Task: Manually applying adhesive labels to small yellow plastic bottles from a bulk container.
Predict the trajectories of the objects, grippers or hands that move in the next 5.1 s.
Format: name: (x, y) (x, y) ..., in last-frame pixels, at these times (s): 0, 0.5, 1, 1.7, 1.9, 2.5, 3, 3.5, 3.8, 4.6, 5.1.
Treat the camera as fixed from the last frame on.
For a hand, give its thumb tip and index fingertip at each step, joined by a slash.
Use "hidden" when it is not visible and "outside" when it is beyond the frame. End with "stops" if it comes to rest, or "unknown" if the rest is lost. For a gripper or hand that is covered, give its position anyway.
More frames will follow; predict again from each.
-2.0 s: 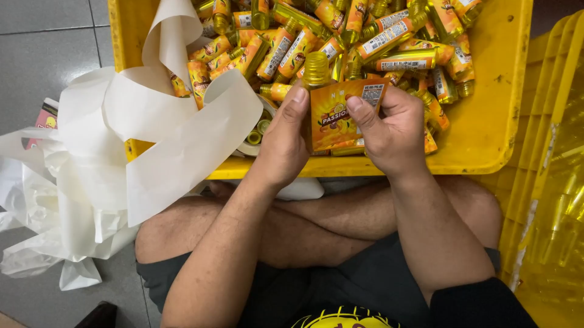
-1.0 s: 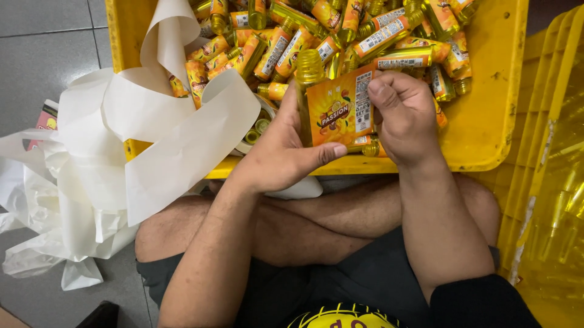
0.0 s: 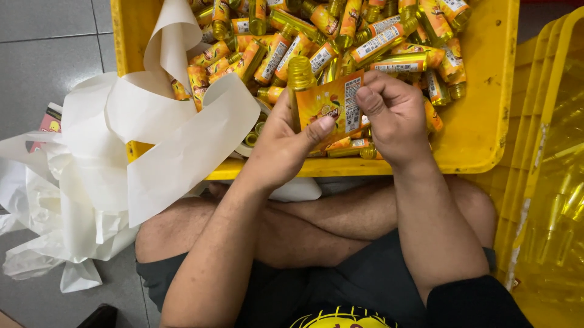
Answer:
small yellow plastic bottle: (306, 100) (303, 101) (325, 103) (331, 117) (331, 115) (325, 105) (316, 101) (304, 118) (294, 115) (389, 118) (389, 118)
orange Passion label: (330, 109) (325, 110) (341, 114) (337, 128) (337, 127) (330, 115) (321, 110) (308, 125) (300, 120) (352, 119) (386, 119)
white backing paper strip: (173, 138) (173, 138) (173, 138) (173, 138) (173, 138) (173, 138) (173, 138) (173, 138) (173, 138) (178, 121) (196, 114)
left hand: (332, 124)/(326, 88) (266, 94)/(322, 76) (337, 139)/(336, 86) (338, 157)/(342, 117) (336, 148)/(339, 108) (328, 128)/(335, 101) (309, 122)/(317, 93) (320, 123)/(319, 103) (293, 107)/(292, 106) (225, 111)/(186, 63) (197, 81)/(172, 37)
right hand: (360, 85)/(362, 119) (363, 91)/(345, 91) (373, 80)/(366, 101) (362, 92)/(362, 116) (360, 90)/(361, 115) (353, 87)/(350, 113) (344, 92)/(341, 113) (315, 118)/(322, 107) (310, 138)/(316, 88) (372, 80)/(400, 44) (279, 150)/(259, 138)

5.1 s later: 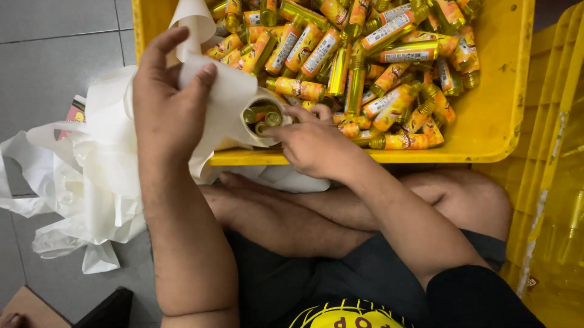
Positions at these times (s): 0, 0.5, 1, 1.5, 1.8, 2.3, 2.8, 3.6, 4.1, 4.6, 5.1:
roll of adhesive labels: (263, 118) (259, 117) (273, 116) (270, 113) (274, 103) (278, 101) (301, 86) (273, 102) (271, 96) (274, 104) (255, 106)
white backing paper strip: (205, 105) (166, 120) (158, 124) (135, 115) (142, 111) (121, 130) (152, 133) (172, 117) (173, 110) (178, 120) (180, 116)
pink Passion label: hidden hidden (249, 140) (241, 153) (239, 145) (230, 140) (256, 147) (311, 148) (337, 128) (408, 117) (485, 227)
orange Passion label: hidden hidden (291, 137) (292, 121) (287, 108) (276, 103) (287, 106) hidden hidden hidden hidden
left hand: (208, 75)/(184, 33) (142, 77)/(109, 63) (270, 160)/(256, 127) (216, 152)/(218, 135) (196, 142)/(210, 137) (185, 144)/(194, 122) (238, 149)/(236, 112) (287, 174)/(320, 119) (272, 165)/(310, 114) (303, 160)/(301, 105) (485, 244)/(524, 209)
right hand: (288, 145)/(268, 133) (298, 136)/(292, 140) (323, 94)/(318, 104) (325, 67)/(309, 64) (318, 42)/(305, 52) (308, 29)/(275, 29) (245, 177)/(254, 140) (315, 158)/(310, 146) (351, 135)/(338, 123) (442, 130)/(424, 129) (468, 230)/(463, 223)

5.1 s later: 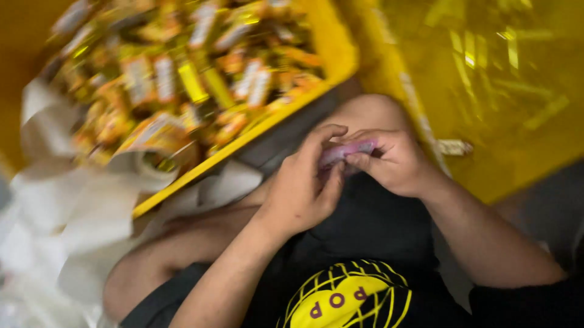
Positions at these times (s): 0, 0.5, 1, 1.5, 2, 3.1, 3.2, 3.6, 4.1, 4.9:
pink Passion label: (347, 151) (517, 69) (509, 58) (375, 60) (156, 130) (147, 143) (147, 143) (150, 141) (143, 145) (156, 146)
small yellow plastic bottle: hidden hidden (490, 66) (346, 108) (105, 153) (110, 146) (110, 147) (107, 146) (119, 147) (137, 148)
left hand: (343, 166)/(345, 122) (468, 91)/(488, 40) (469, 84)/(481, 65) (340, 122)/(335, 90) (106, 167)/(111, 128) (109, 148)/(114, 113) (110, 148)/(112, 113) (108, 149)/(111, 111) (117, 152)/(122, 113) (120, 149)/(147, 123)
right hand: (347, 160)/(342, 156) (515, 77)/(507, 81) (480, 93)/(492, 58) (360, 125)/(366, 57) (179, 117)/(172, 113) (164, 128)/(168, 130) (164, 128)/(169, 130) (164, 127)/(170, 130) (162, 124)/(164, 129) (169, 107)/(185, 135)

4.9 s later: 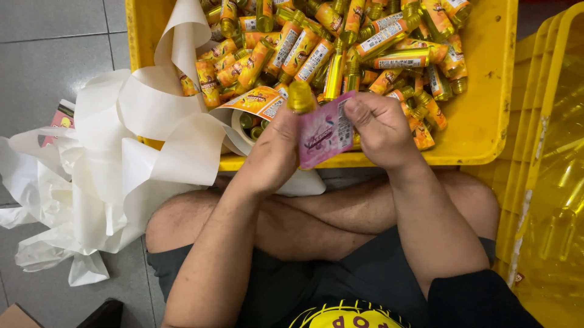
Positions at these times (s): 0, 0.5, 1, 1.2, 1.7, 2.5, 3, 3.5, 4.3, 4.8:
roll of adhesive labels: (253, 117) (253, 117) (253, 117) (253, 117) (253, 117) (253, 117) (284, 123) (301, 108) (282, 90) (262, 102)
white backing paper strip: (166, 137) (166, 137) (166, 137) (166, 137) (166, 137) (166, 137) (166, 137) (167, 130) (172, 134) (178, 134)
pink Passion label: (326, 130) (330, 135) (327, 138) (328, 137) (320, 133) (296, 120) (256, 32) (234, 19) stops
small yellow plastic bottle: (305, 120) (318, 125) (323, 127) (322, 128) (312, 127) (285, 116) (256, 34) (234, 19) stops
orange Passion label: hidden hidden hidden hidden hidden hidden hidden hidden (307, 100) (290, 112)
left hand: (291, 113)/(315, 99) (329, 150)/(332, 104) (328, 155)/(331, 111) (325, 153)/(330, 115) (318, 146)/(324, 104) (288, 118)/(276, 112) (244, 111)/(240, 111) (264, 136)/(263, 131) (285, 136)/(287, 122) (294, 162)/(310, 152)
right hand: (352, 101)/(345, 131) (352, 99)/(346, 130) (354, 100)/(342, 129) (351, 99)/(340, 127) (329, 118)/(338, 122) (306, 125)/(306, 105) (288, 62)/(298, 22) (338, 65)/(333, 68) (304, 131)/(310, 105) (321, 154)/(311, 144)

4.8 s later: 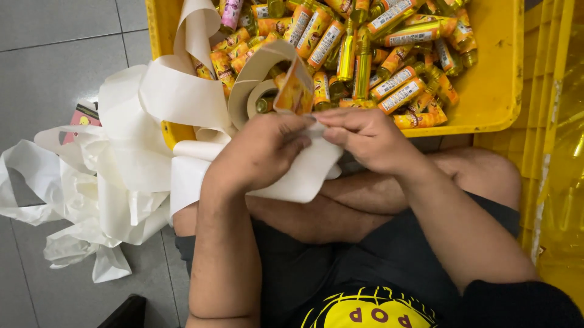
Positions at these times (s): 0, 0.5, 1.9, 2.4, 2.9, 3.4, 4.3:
roll of adhesive labels: (266, 93) (261, 108) (271, 140) stops
white backing paper strip: (187, 123) (185, 163) hidden hidden hidden (184, 142) (184, 142)
orange Passion label: (295, 94) (441, 101) outside outside outside outside (407, 106)
small yellow plastic bottle: hidden hidden hidden hidden hidden outside (361, 94)
left hand: (302, 143)/(317, 133) (159, 191)/(166, 168) outside outside (569, 165)/(573, 149) outside (357, 109)/(353, 76)
right hand: (328, 136)/(318, 127) (470, 97)/(451, 85) outside outside outside outside (417, 96)/(411, 86)

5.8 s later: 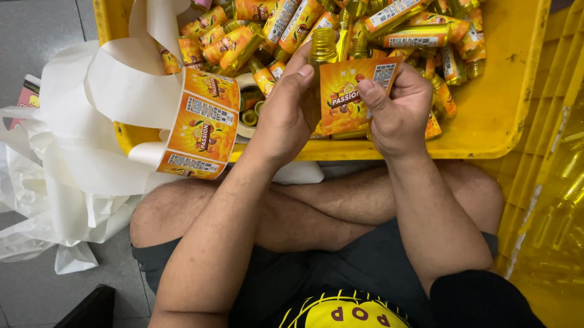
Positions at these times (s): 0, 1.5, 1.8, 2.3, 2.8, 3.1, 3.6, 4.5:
orange Passion label: (356, 96) (364, 89) (368, 90) (364, 94) (361, 103) (355, 111) (362, 95) (350, 93)
small yellow plastic bottle: (323, 77) (331, 81) (331, 78) (342, 78) (344, 87) (346, 97) (344, 79) (324, 86)
left hand: (309, 74)/(338, 36) (355, 137)/(327, 38) (345, 139)/(343, 41) (336, 135)/(347, 66) (340, 135)/(355, 77) (339, 147)/(357, 93) (342, 115)/(363, 66) (346, 120)/(346, 86)
right hand: (365, 85)/(366, 79) (387, 72)/(382, 78) (392, 69)/(386, 78) (392, 72)/(387, 84) (391, 69)/(387, 97) (384, 74)/(379, 101) (394, 63)/(383, 89) (380, 68)/(379, 97)

